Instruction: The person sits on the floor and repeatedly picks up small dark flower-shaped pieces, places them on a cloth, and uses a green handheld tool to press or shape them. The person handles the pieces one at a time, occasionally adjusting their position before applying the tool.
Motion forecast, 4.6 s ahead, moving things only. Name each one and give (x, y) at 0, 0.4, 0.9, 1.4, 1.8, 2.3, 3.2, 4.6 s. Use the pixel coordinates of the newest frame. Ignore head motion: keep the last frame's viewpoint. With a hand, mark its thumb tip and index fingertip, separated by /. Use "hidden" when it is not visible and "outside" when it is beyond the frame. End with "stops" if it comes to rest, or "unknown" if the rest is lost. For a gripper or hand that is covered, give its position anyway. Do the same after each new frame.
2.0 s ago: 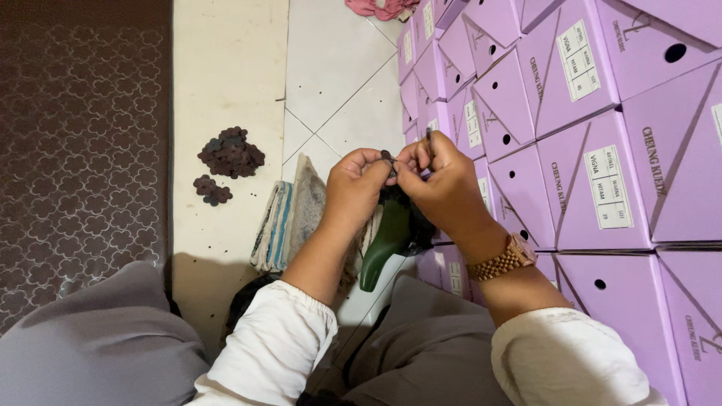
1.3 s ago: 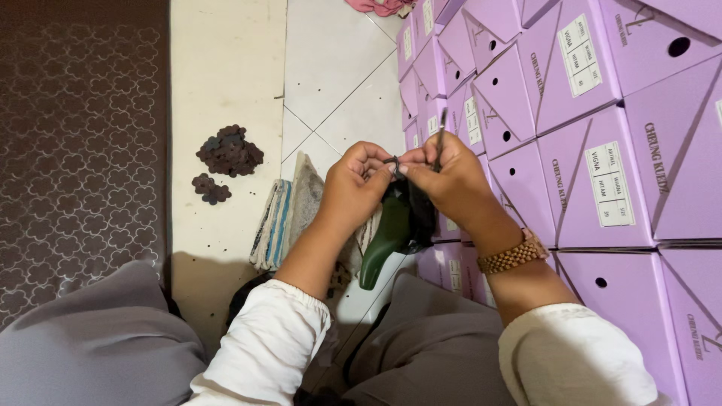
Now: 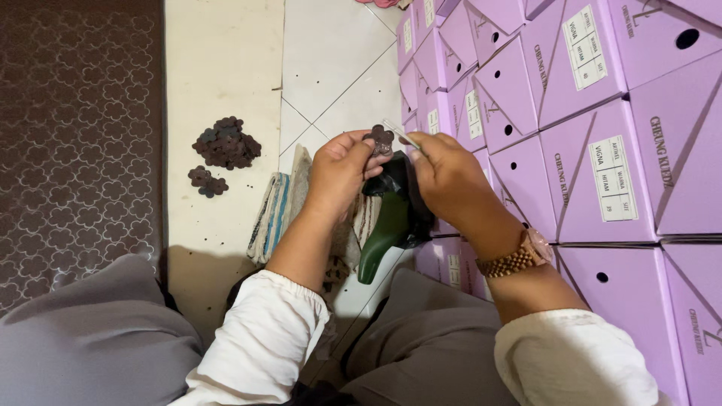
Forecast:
dark flower-shaped piece: (380, 139) (371, 135) (372, 132) (373, 138) (371, 141) (373, 140) (362, 141) (334, 160)
thin metal punch: (404, 138) (398, 142) (397, 151) (395, 154) (389, 156) (389, 156) (381, 160) (348, 160)
left hand: (369, 141)/(378, 137) (363, 136)/(370, 130) (363, 138)/(372, 131) (374, 145)/(375, 136) (369, 146)/(367, 141) (371, 145)/(369, 141) (363, 145)/(361, 141) (332, 167)/(331, 161)
right hand: (414, 155)/(406, 141) (407, 158)/(407, 145) (403, 162)/(401, 150) (399, 162)/(401, 158) (392, 163)/(398, 163) (396, 162)/(395, 169) (388, 171)/(393, 169) (350, 163)/(348, 159)

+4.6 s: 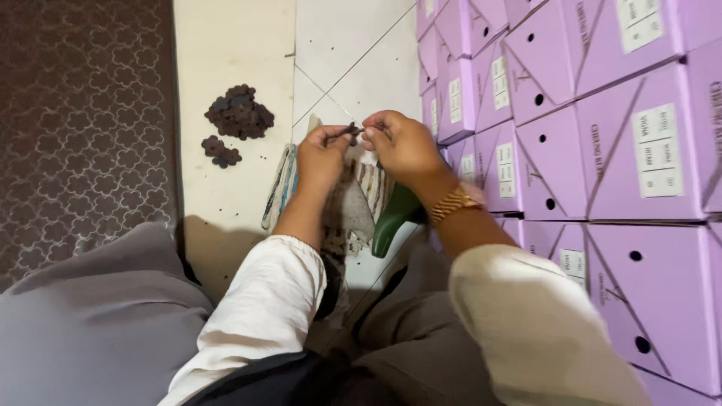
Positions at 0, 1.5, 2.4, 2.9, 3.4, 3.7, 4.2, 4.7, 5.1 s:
dark flower-shaped piece: (351, 131) (327, 180) hidden hidden hidden hidden hidden hidden hidden
thin metal punch: (367, 130) hidden (328, 177) stops
green plastic shoe last: (397, 212) (397, 212) (405, 187) (347, 152) (351, 154) (331, 161) (343, 156) (346, 155) (369, 172)
left hand: (349, 137)/(348, 131) (320, 182)/(323, 175) (323, 181)/(327, 176) (325, 179)/(327, 175) (323, 181)/(326, 179) (319, 184)/(324, 181) (320, 183)/(326, 179) (319, 183)/(325, 180) (324, 180)/(326, 176)
right hand: (369, 133)/(367, 128) (324, 178)/(329, 170) (375, 202)/(394, 205) (332, 195)/(363, 163) (331, 191)/(361, 165) (332, 199)/(349, 159) (335, 194)/(363, 165) (334, 195)/(373, 163) (346, 203)/(383, 184)

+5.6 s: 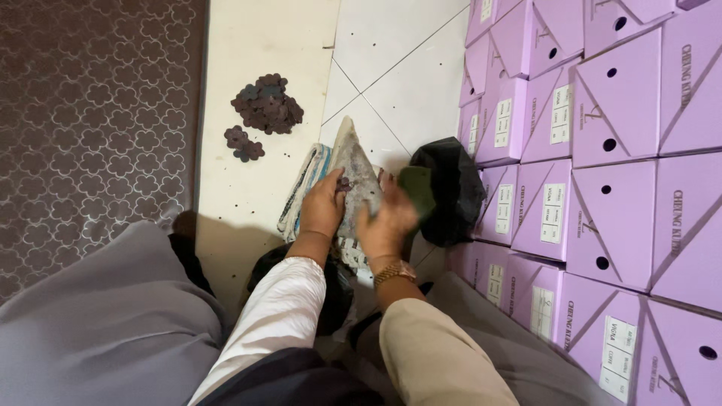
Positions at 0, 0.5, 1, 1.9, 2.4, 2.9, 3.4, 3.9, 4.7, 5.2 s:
dark flower-shaped piece: (343, 184) (342, 186) (340, 153) (349, 153) (322, 131) (315, 159) hidden hidden hidden hidden
thin metal punch: (354, 189) (358, 195) (356, 175) (359, 171) (355, 185) (364, 203) (361, 200) (356, 202) (352, 202) (359, 200)
left hand: (342, 194)/(340, 170) (338, 194)/(336, 181) (339, 160)/(338, 149) (347, 162)/(344, 146) (324, 141)/(309, 130) (314, 161)/(316, 158) (292, 170)/(290, 179) (317, 284)/(319, 274) (310, 284)/(308, 282) (301, 268)/(295, 264)
right hand: (364, 206)/(389, 180) (356, 196)/(358, 191) (356, 185)/(360, 181) (357, 173)/(353, 181) (358, 179)/(351, 194) (358, 206)/(353, 212) (354, 205)/(350, 211) (348, 206)/(346, 210) stops

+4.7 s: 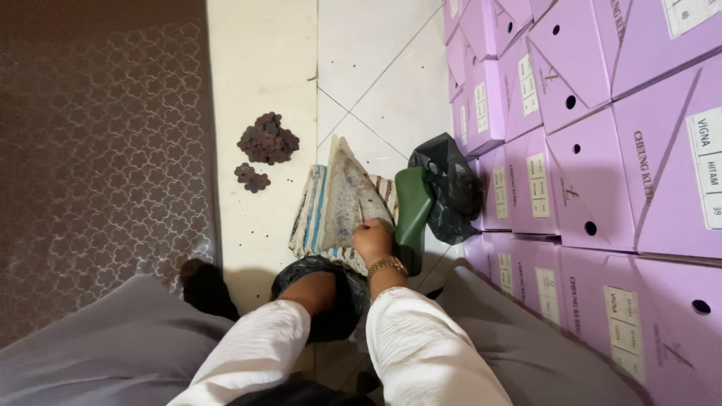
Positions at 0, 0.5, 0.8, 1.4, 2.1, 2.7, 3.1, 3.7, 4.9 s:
thin metal punch: (361, 213) (366, 210) (360, 211) (363, 204) (386, 195) (382, 200) (383, 199) (371, 198) (367, 201)
left hand: (332, 297)/(331, 295) (321, 282)/(317, 280) (322, 282)/(314, 279) (335, 215)/(337, 210) (342, 204)/(345, 199) (341, 203)/(346, 203) (338, 204)/(336, 195) (341, 207)/(336, 204) (342, 209)/(336, 198)
right hand: (355, 220)/(357, 225) (356, 217)/(356, 223) (354, 221)/(354, 219) (354, 203)/(363, 206) (358, 207)/(374, 200) (358, 201)/(372, 204) (379, 206)/(381, 206) (363, 200)/(365, 191) (362, 200)/(359, 196)

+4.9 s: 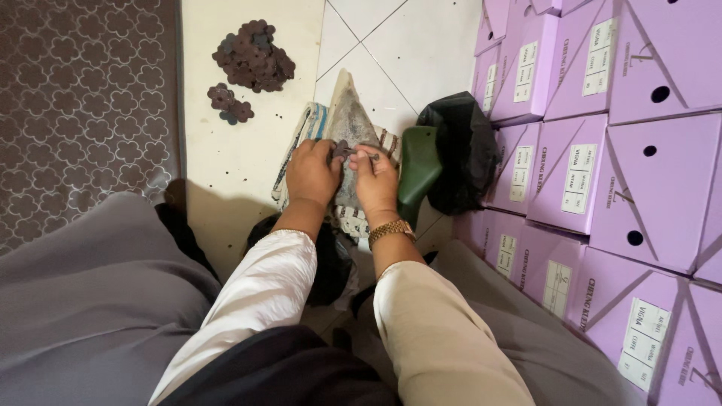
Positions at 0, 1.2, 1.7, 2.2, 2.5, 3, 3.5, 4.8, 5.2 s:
left hand: (338, 160)/(332, 147) (333, 161)/(329, 149) (336, 162)/(334, 149) (336, 155)/(332, 147) (336, 149)/(332, 152) (333, 156)/(320, 146) (333, 159)/(326, 153) (329, 160)/(306, 134) (290, 157)/(286, 131)

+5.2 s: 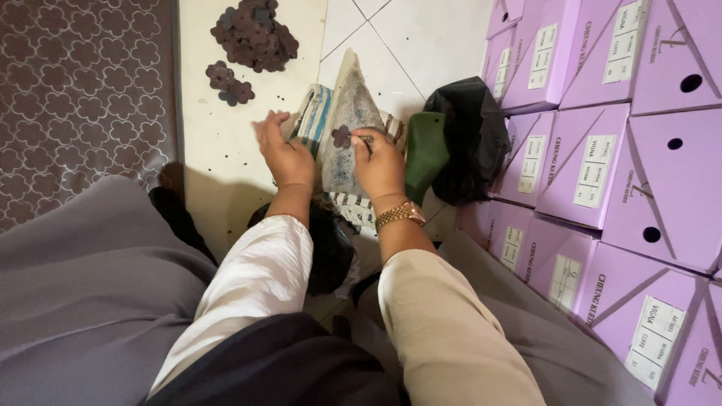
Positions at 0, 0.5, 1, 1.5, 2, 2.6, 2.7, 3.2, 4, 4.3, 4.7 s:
left hand: (291, 141)/(288, 114) (318, 142)/(305, 110) (337, 150)/(339, 137) (338, 149)/(340, 138) (324, 146)/(314, 127) (338, 148)/(341, 143) (338, 148)/(342, 144) (328, 150)/(322, 133) (348, 140)/(352, 126) (353, 139)/(353, 131) (354, 140)/(355, 132)
right hand: (354, 138)/(355, 133) (356, 137)/(356, 131) (364, 135)/(363, 131) (358, 138)/(358, 132) (355, 139)/(356, 132) (356, 139)/(357, 132) (357, 140)/(358, 133) (354, 139)/(355, 134) (347, 145)/(357, 130) (417, 152)/(462, 154) (405, 179)/(430, 186)

